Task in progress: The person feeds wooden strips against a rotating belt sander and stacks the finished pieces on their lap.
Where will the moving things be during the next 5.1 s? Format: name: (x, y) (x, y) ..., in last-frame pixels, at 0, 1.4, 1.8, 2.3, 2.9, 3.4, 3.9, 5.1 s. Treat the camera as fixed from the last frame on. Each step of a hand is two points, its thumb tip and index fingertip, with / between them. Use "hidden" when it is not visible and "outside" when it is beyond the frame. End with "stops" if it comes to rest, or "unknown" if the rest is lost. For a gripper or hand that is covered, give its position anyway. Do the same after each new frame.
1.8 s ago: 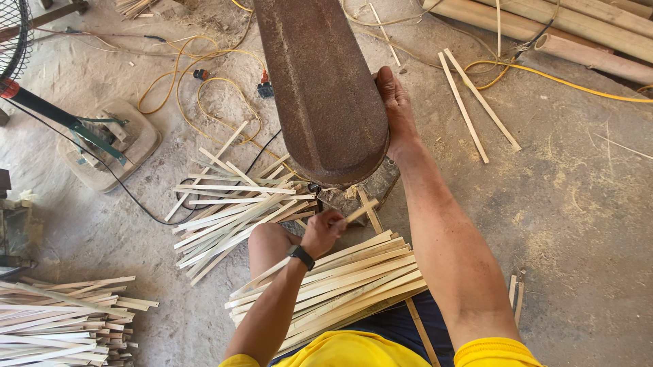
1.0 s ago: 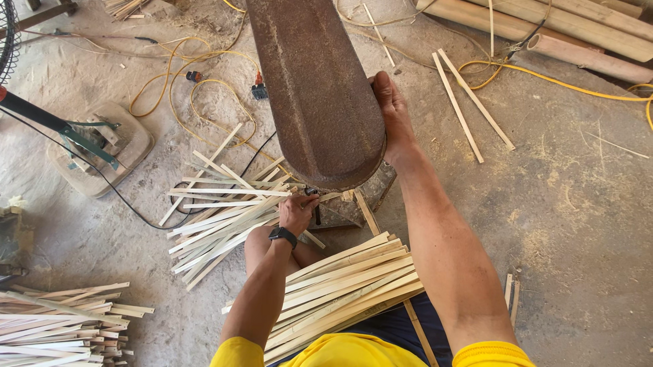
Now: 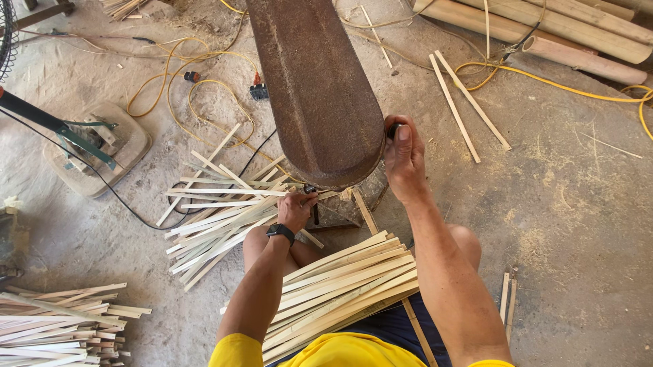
machine lever with black knob: (393, 129) (374, 83) (376, 84) (376, 89) (381, 96) (392, 126) (400, 141) (369, 79)
thin bamboo strip: hidden (307, 264) (303, 235) (267, 220) (265, 213) (264, 211) (263, 211) (208, 221)
thin bamboo strip: hidden hidden (298, 245) (266, 275) stops
left hand: (316, 200)/(315, 195) (347, 238)/(347, 238) (345, 231)/(341, 227) (315, 202)/(312, 201) (315, 198)/(309, 199) (314, 198)/(306, 200) (315, 198)/(307, 201) (269, 199)/(261, 191)
right hand: (402, 133)/(381, 131) (386, 79)/(361, 92) (389, 82)/(365, 89) (386, 85)/(366, 98) (390, 91)/(368, 109) (400, 129)/(377, 123) (402, 145)/(384, 142) (377, 72)/(353, 87)

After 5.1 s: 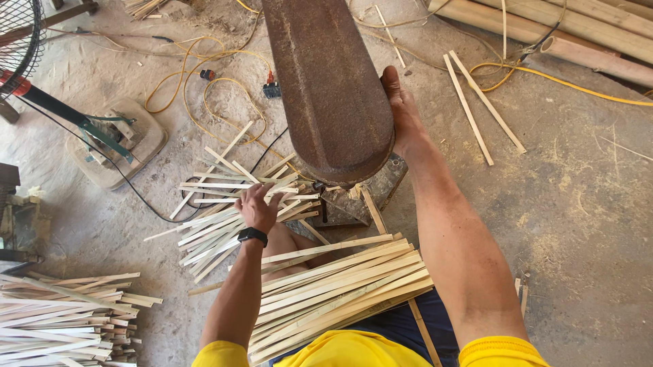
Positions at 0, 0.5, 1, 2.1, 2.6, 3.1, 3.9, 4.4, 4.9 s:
machine lever with black knob: (383, 79) (383, 79) (383, 80) (410, 112) (409, 126) (412, 139) hidden hidden (391, 84)
thin bamboo strip: (310, 252) (308, 247) (277, 221) (276, 208) (275, 207) (275, 209) (271, 213) (234, 208) hidden
thin bamboo strip: (269, 270) (269, 270) (269, 270) (269, 270) (269, 270) (269, 270) (269, 270) (266, 267) (279, 220)
left hand: (280, 195)/(271, 187) (334, 237)/(330, 231) (315, 209)/(313, 208) (316, 197)/(312, 196) (324, 194)/(316, 196) (326, 196)/(317, 200) (315, 197)/(311, 195) (309, 266)/(307, 262) (299, 218)/(302, 213)
right hand: (391, 71)/(365, 86) (392, 70)/(366, 86) (392, 74)/(364, 89) (415, 113)/(389, 119) (414, 133)/(391, 128) (417, 145)/(396, 136) (399, 77)/(371, 86) (403, 79)/(373, 93) (399, 82)/(370, 92)

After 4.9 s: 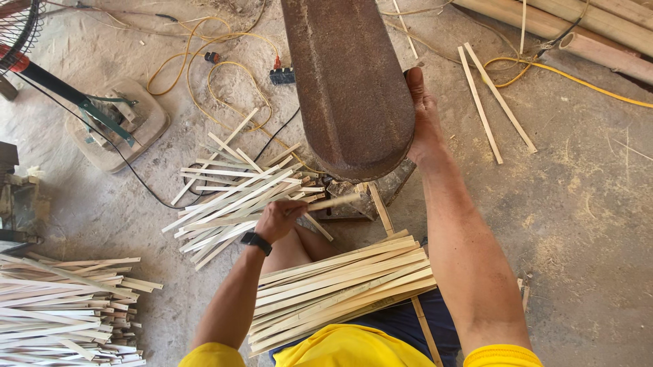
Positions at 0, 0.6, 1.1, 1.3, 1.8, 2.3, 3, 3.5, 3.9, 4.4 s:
machine lever with black knob: (406, 75) (407, 79) (417, 94) (418, 97) (421, 118) (428, 137) (402, 71) stops
thin bamboo strip: (285, 213) (278, 205) (279, 203) (279, 203) (276, 204) (278, 205) (277, 208) (222, 206) stops
thin bamboo strip: hidden hidden hidden hidden hidden hidden hidden (325, 260) (325, 257) (322, 243)
left hand: (303, 210)/(306, 205) (305, 195)/(305, 192) (305, 194)/(305, 189) (306, 194)/(305, 192) (321, 191)/(317, 188) (327, 190)/(323, 188) (321, 194)/(319, 191) (356, 243)/(358, 242) (363, 252)/(359, 244) (355, 233)/(356, 227)
right hand: (416, 74)/(383, 83) (415, 79)/(383, 87) (422, 97)/(391, 109) (422, 101)/(393, 116) (427, 122)/(401, 127) (432, 143)/(406, 135) (416, 64)/(391, 76) (421, 66)/(386, 80) (420, 70)/(390, 78) (419, 72)/(390, 79)

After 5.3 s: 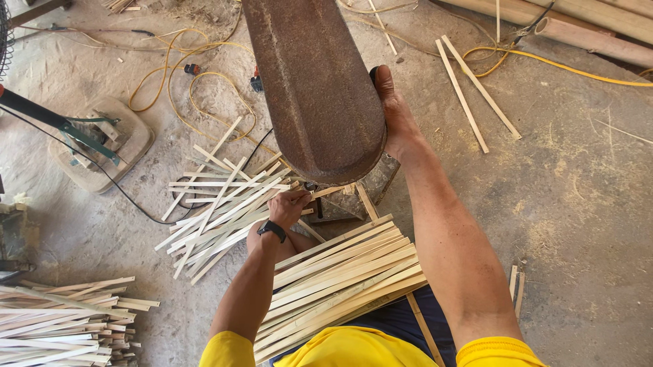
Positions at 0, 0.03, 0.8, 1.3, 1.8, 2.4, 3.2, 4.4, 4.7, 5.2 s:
machine lever with black knob: (374, 73) (375, 73) (377, 76) (396, 104) (399, 117) (402, 138) (367, 69) (371, 67) (373, 67) (377, 71)
thin bamboo strip: (269, 208) (269, 208) (269, 208) (267, 207) (268, 206) (268, 207) (270, 212) (268, 223) (267, 212) (268, 211)
right hand: (388, 72)/(361, 83) (388, 72)/(361, 83) (387, 76)/(358, 90) (407, 107)/(379, 108) (406, 120)/(385, 114) (410, 141)/(390, 139) (377, 55)/(358, 78) (379, 56)/(362, 69) (381, 57)/(363, 68) (389, 67)/(365, 74)

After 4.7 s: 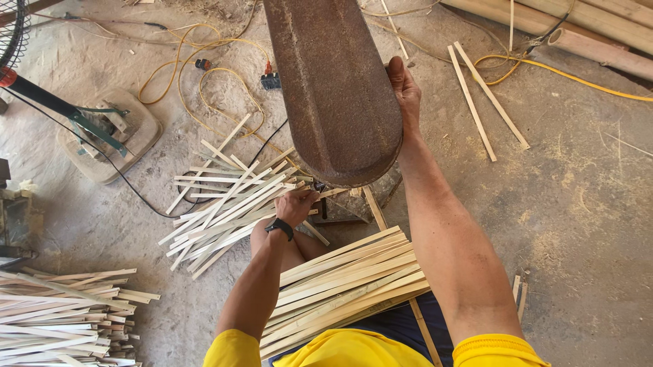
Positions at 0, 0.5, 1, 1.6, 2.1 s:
machine lever with black knob: (389, 70) (394, 74) (406, 95) (410, 124) (416, 136)
right hand: (397, 61)/(378, 71) (406, 71)/(381, 77) (417, 96)/(391, 97) (425, 123)/(401, 119) (427, 136)/(404, 133)

